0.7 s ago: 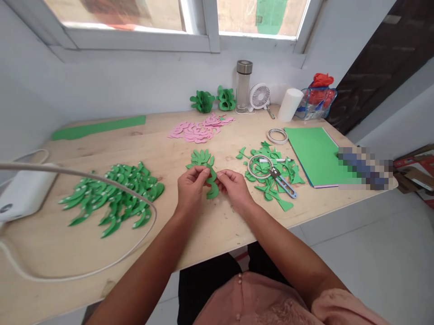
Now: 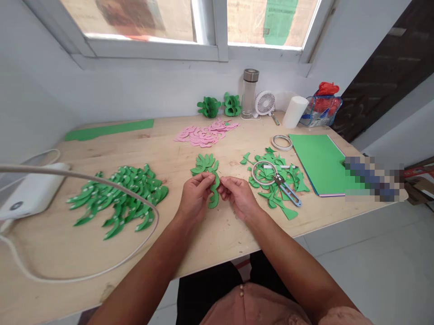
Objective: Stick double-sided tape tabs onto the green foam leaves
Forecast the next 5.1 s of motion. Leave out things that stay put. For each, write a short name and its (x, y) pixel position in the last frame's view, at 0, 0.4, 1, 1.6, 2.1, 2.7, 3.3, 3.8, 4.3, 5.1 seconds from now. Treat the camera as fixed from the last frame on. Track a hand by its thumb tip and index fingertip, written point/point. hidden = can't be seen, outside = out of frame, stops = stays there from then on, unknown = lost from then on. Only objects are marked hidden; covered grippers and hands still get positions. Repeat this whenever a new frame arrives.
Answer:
curved green foam leaf: (215, 190) (215, 190) (215, 189) (215, 186) (219, 184) (217, 187) (224, 190) stops
left hand: (218, 178)/(214, 182) (216, 178)/(213, 180) (218, 178)/(216, 180) (218, 177)/(216, 173) (220, 178)/(218, 175) (223, 182)/(219, 181) (227, 184)/(222, 185) stops
right hand: (221, 178)/(220, 188) (219, 181)/(218, 184) (218, 182)/(219, 185) (219, 181)/(220, 184) (219, 182)/(221, 184) (222, 184)/(222, 185) (271, 175)/(268, 177) (286, 179)/(282, 178) stops

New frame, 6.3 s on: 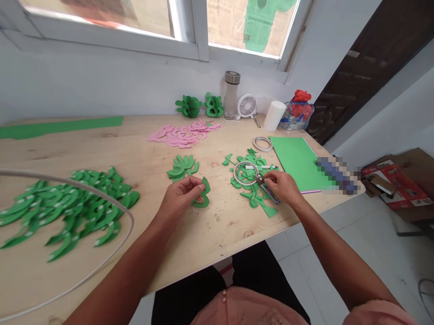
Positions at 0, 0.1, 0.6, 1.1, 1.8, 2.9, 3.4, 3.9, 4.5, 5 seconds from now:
right hand: (266, 181)/(264, 181) (265, 181)/(262, 181) (267, 183)/(264, 181) (268, 185)/(263, 182) (268, 182)/(264, 181) (263, 183)/(261, 180) (263, 184)/(261, 183) (263, 181)/(263, 183) (263, 180)/(262, 183) (243, 187)/(246, 189)

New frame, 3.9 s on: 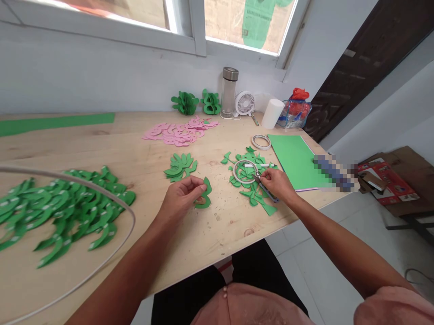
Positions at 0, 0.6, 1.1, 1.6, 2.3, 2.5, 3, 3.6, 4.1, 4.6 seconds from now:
curved green foam leaf: (205, 193) (206, 194) (208, 197) (209, 205) stops
left hand: (209, 187)/(205, 188) (209, 188)/(205, 189) (213, 190)/(208, 190) (216, 198)/(213, 199) (215, 202)/(214, 204) (215, 204)/(214, 206) (214, 206)/(214, 206) (214, 203)/(214, 205) (216, 201)/(214, 204) (218, 200)/(217, 203)
right hand: (263, 179)/(262, 181) (262, 179)/(261, 181) (244, 186)/(247, 188) (221, 196)/(222, 197) (224, 197)/(224, 199) (225, 197)/(224, 199) (225, 197)/(222, 199) (227, 191)/(226, 193) (218, 195)/(220, 199) (218, 196)/(221, 198)

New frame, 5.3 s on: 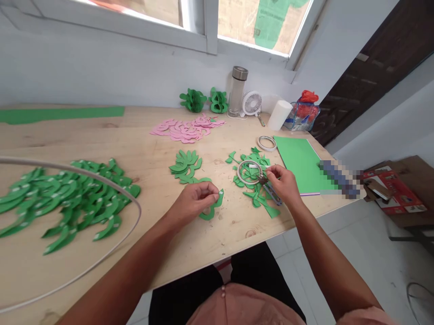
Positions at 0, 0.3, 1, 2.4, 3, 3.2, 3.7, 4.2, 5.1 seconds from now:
right hand: (268, 174)/(265, 176) (267, 178)/(264, 176) (265, 180)/(262, 179) (262, 175)/(262, 178) (263, 175)/(262, 178) (263, 175)/(263, 179) (261, 176)/(262, 178) (264, 176)/(264, 179) (259, 177)/(259, 180)

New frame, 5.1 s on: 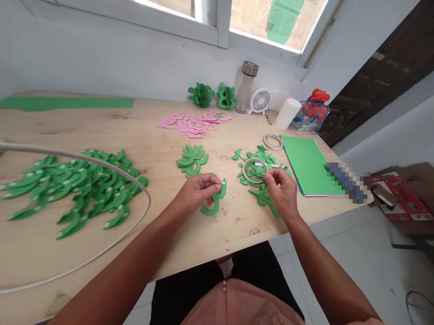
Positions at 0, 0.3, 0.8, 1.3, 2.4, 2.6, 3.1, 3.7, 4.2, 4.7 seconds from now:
curved green foam leaf: (216, 199) (216, 198) (217, 199) (223, 196) (222, 201) (221, 202) (219, 207) stops
left hand: (225, 188)/(219, 188) (225, 186)/(219, 187) (227, 187)/(222, 190) (229, 191)/(225, 196) (228, 197)/(223, 200) (227, 198)/(222, 202) (227, 202)/(222, 205) stops
right hand: (266, 175)/(265, 179) (236, 196)/(236, 198) (224, 193)/(224, 197) (235, 183)/(236, 188) (237, 190)/(233, 191) (234, 196)/(229, 198) (232, 203)/(228, 207) (230, 208)/(227, 211) stops

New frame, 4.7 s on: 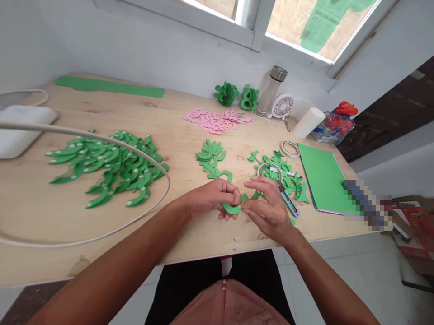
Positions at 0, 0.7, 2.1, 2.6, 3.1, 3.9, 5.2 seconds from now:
curved green foam leaf: (235, 208) (236, 204) (243, 190) (243, 190) (243, 190) (244, 189) (247, 189)
left hand: (246, 203)/(237, 207) (246, 198)/(238, 203) (246, 189)/(242, 196) (246, 189)/(242, 196) (247, 190)/(241, 197) (249, 191)/(242, 196) (249, 194)/(245, 197)
right hand: (247, 208)/(243, 210) (246, 205)/(248, 202) (248, 191)/(247, 196) (247, 191)/(246, 196) (246, 191)/(247, 196) (249, 192)/(248, 195) (249, 191)/(251, 195)

